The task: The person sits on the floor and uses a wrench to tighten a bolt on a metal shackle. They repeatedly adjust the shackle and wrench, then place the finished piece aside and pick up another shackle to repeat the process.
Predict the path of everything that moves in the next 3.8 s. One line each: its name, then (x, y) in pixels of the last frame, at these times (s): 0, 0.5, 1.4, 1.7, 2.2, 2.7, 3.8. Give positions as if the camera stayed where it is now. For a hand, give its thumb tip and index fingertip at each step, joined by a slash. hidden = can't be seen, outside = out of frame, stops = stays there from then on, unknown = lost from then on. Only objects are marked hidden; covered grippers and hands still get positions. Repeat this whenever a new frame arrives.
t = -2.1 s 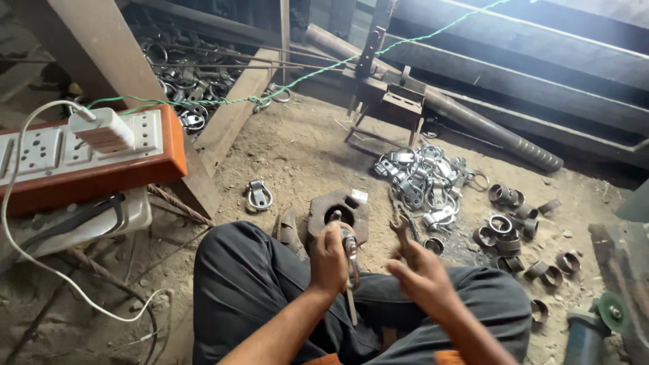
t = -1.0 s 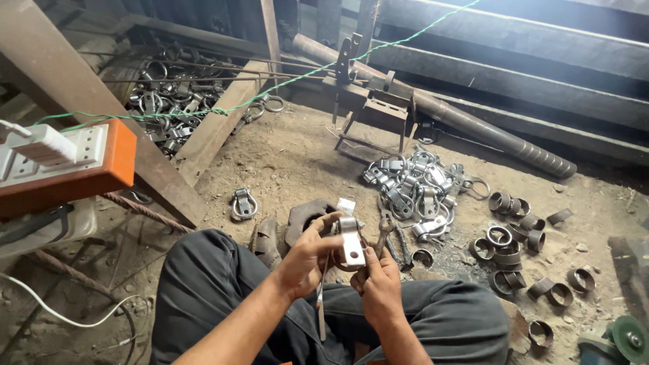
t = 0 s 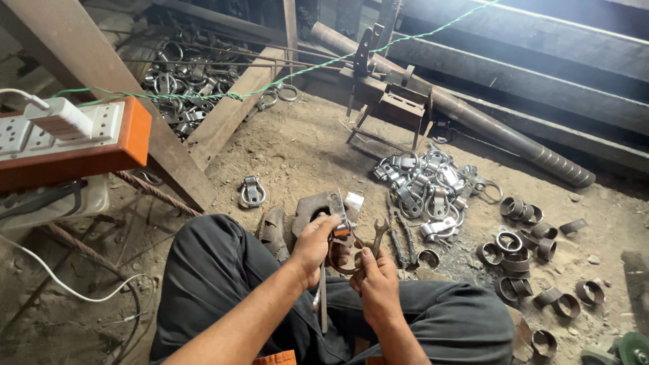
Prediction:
steel ring shackle with folded bracket: (343, 241) (345, 228) (304, 208) (313, 210) (317, 222) (332, 237) (336, 237)
dark rusty open-end wrench: (376, 244) (385, 250) (367, 251) (393, 239) (365, 233) stops
left hand: (334, 217)/(343, 223) (329, 213)/(339, 215) (299, 202)/(303, 206) (311, 204)/(316, 210) (305, 208)/(312, 214) (323, 220)/(339, 214) (330, 237)/(337, 210)
right hand: (367, 249)/(358, 247) (362, 249)/(370, 245) (351, 255)/(362, 243) (380, 252)/(376, 241) (360, 239)/(355, 238) (354, 240)/(345, 242) (357, 239)/(348, 241)

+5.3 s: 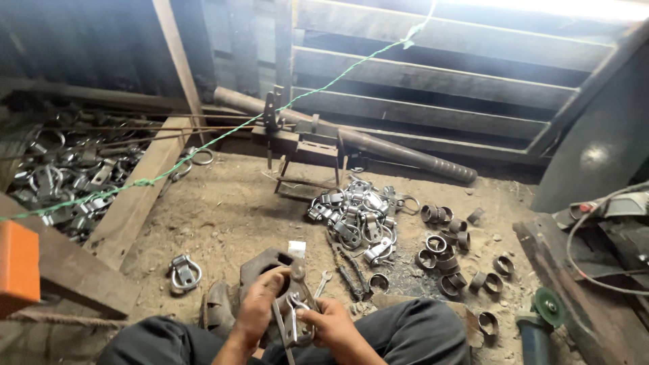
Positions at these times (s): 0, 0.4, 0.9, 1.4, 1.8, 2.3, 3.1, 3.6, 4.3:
steel ring shackle with folded bracket: (184, 274) (184, 274) (184, 274) (179, 273) (176, 272) (174, 274) (217, 247) (289, 296) (282, 298)
dark rusty open-end wrench: (307, 294) (346, 264) (335, 275) (319, 278) (311, 279) (311, 283) (307, 284) (313, 298) (294, 313)
left hand: (276, 276)/(290, 274) (268, 280)/(278, 280) (266, 272)/(273, 270) (185, 274)/(186, 271) (178, 284)/(181, 284) (176, 290)/(177, 292) (216, 248)/(214, 251) (268, 277)/(279, 285) (246, 284)/(267, 281)
right hand: (300, 311)/(301, 316) (349, 268)/(339, 267) (328, 285)/(320, 282) (316, 288)/(309, 289) (309, 292)/(303, 290) (307, 294)/(301, 291) (304, 291)/(299, 297) (297, 309)/(301, 308) (306, 304)/(299, 309)

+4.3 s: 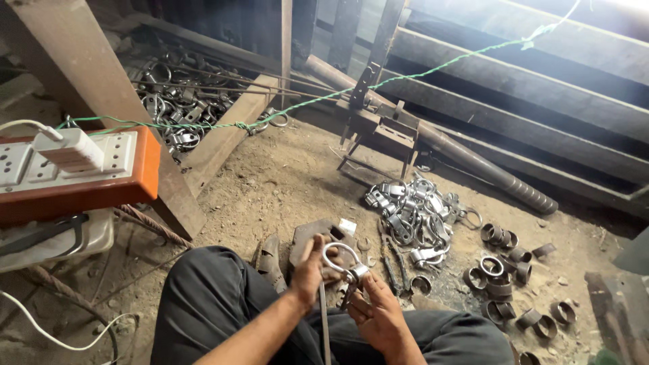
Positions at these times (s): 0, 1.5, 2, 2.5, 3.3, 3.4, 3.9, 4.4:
steel ring shackle with folded bracket: (346, 263) hidden (353, 287) (333, 267) (334, 270) (332, 278) (329, 269) (330, 271)
dark rusty open-end wrench: (355, 279) (376, 267) (394, 254) (349, 275) (352, 272) (358, 277) (381, 265) (343, 278)
left hand: (322, 238)/(336, 243) (356, 268)/(345, 275) (355, 263)/(343, 279) (328, 235)/(335, 254) (334, 236)/(343, 262) (335, 245)/(344, 276) (330, 237)/(336, 261) (328, 237)/(333, 261)
right hand: (369, 275)/(360, 277) (367, 280)/(369, 270) (383, 266)/(380, 259) (349, 283)/(347, 274) (354, 279)/(356, 273) (355, 283)/(359, 276) (380, 272)/(378, 295) (346, 287)/(348, 311)

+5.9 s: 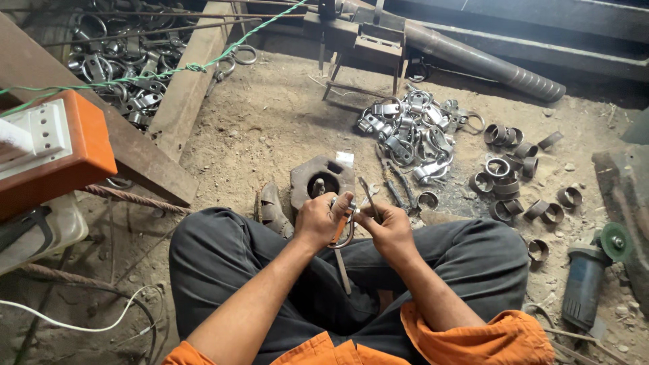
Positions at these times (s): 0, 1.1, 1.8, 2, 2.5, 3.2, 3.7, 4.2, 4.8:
steel ring shackle with folded bracket: (343, 220) (344, 218) (345, 219) (346, 218) (344, 218) (344, 219) (337, 212) (329, 207) (325, 208)
dark rusty open-end wrench: (372, 203) (378, 197) (391, 193) (386, 195) (384, 198) (377, 198) (372, 190) (392, 215) (415, 220)
left hand: (351, 196)/(337, 213) (349, 193)/(337, 211) (351, 194)/(338, 210) (348, 192)/(342, 210) (348, 192)/(341, 209) (347, 191)/(343, 210) (326, 178)/(343, 199) (323, 175)/(332, 195) (317, 178)/(328, 196)
right hand: (358, 215)/(359, 220) (359, 211)/(360, 209) (367, 207)/(369, 206) (368, 205)/(369, 209) (366, 205)/(363, 210) (360, 210)/(360, 209) (370, 203)/(363, 202) (390, 210)/(383, 203) (414, 209)/(394, 201)

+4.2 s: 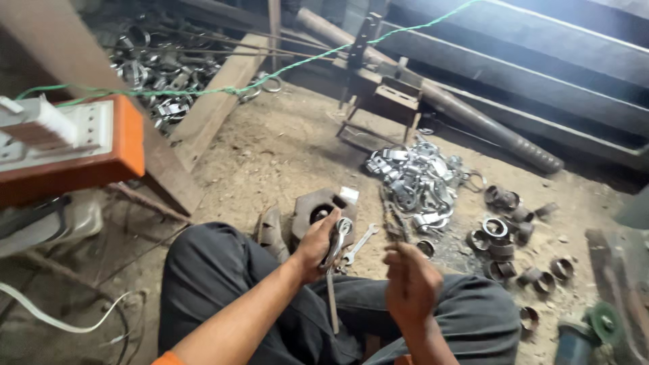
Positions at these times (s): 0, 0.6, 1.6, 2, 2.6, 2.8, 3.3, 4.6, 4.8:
steel ring shackle with folded bracket: (338, 241) (333, 241) (356, 249) (375, 242) (370, 245) (363, 245) (360, 239) (326, 209) (315, 206)
dark rusty open-end wrench: (401, 259) (423, 267) (383, 236) (409, 236) (403, 233) (391, 235) (380, 232) hidden hidden
hammer with thin metal handle: (330, 279) (330, 279) (330, 279) (330, 279) (330, 279) (330, 279) (330, 279) (326, 260) (335, 250)
left hand: (336, 209)/(342, 229) (329, 211)/(337, 229) (347, 228)/(356, 223) (334, 225)/(343, 228) (359, 233)/(368, 244) (362, 250)/(365, 245) (359, 240)/(364, 235) (319, 220)/(317, 210) (315, 217)/(319, 216)
right hand: (399, 253)/(393, 245) (424, 255)/(404, 245) (362, 250)/(369, 246) (385, 240)/(392, 241) (379, 243)/(384, 241) (370, 246)/(375, 242) (365, 248)/(365, 243) (321, 268)/(329, 256) (334, 257)/(335, 260)

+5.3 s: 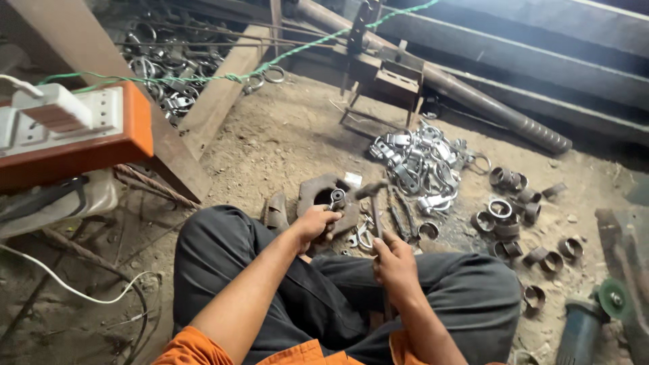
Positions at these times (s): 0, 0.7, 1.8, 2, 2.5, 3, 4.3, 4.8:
steel ring shackle with folded bracket: (336, 200) (334, 220) (337, 214) stops
hammer with thin metal handle: (378, 230) (367, 238) (366, 231) (367, 228) (372, 229) (368, 234) (366, 228) (363, 228)
left hand: (339, 213)/(340, 218) (319, 228)/(322, 227) (322, 222)/(325, 220) (324, 220)/(326, 220) (327, 221)/(329, 220) (324, 224)/(328, 222) (329, 226)/(322, 210) (337, 228)/(328, 213)
right hand: (376, 238)/(370, 236) (365, 247)/(362, 249) (369, 244)/(370, 232) (369, 242)/(370, 230) (373, 241)/(373, 230) (369, 245)/(370, 236) (365, 241)/(370, 230) (365, 241)/(370, 227)

